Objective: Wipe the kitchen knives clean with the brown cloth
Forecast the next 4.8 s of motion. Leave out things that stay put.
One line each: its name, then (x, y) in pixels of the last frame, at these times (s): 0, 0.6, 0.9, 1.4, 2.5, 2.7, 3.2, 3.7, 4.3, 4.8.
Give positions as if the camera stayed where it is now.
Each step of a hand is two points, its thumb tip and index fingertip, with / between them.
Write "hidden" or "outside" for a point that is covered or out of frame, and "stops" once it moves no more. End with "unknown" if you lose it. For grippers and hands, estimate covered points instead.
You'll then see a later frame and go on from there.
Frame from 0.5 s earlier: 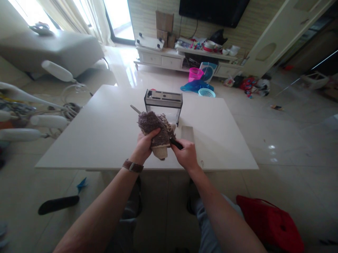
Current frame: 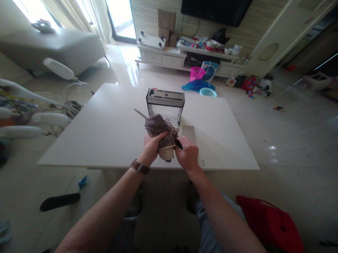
brown shaggy cloth: (163, 134) (162, 134) (154, 128) (145, 124) (144, 123) (155, 127) (135, 121) (132, 121) (139, 121) (133, 120)
long thin black-handled knife: (164, 131) (163, 132) (162, 133) (162, 133) (158, 135) (159, 133) (157, 134) (161, 125) (155, 136) (154, 137)
left hand: (168, 131)/(162, 127) (167, 132)/(162, 127) (153, 123)/(156, 121) (143, 119)/(149, 117) (142, 117)/(145, 116) (155, 123)/(154, 121) (134, 115)/(135, 114) (119, 113)/(133, 111) (131, 113)/(140, 112) (127, 112)/(134, 110)
right hand: (176, 143)/(174, 143) (177, 143)/(175, 141) (175, 142)/(175, 142) (175, 142)/(175, 143) (169, 147)/(171, 146) (170, 145)/(170, 144) (173, 145)/(173, 147) (174, 143)/(176, 147) (168, 150)/(169, 151) (167, 148)/(168, 149)

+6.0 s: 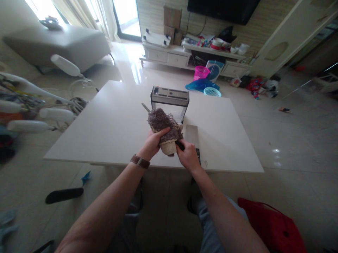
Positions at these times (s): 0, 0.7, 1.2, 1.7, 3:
brown shaggy cloth: (165, 129) (141, 119) (154, 123) hidden (170, 144)
long thin black-handled knife: (166, 129) (161, 134) (161, 134) (179, 123) (179, 123)
left hand: (170, 128)/(167, 123) (142, 114)/(142, 112) (144, 115)/(154, 114) unknown
right hand: (174, 143)/(172, 145) (172, 147)/(175, 151) (172, 147)/(173, 150) (183, 137)/(183, 145) (184, 141)/(183, 146)

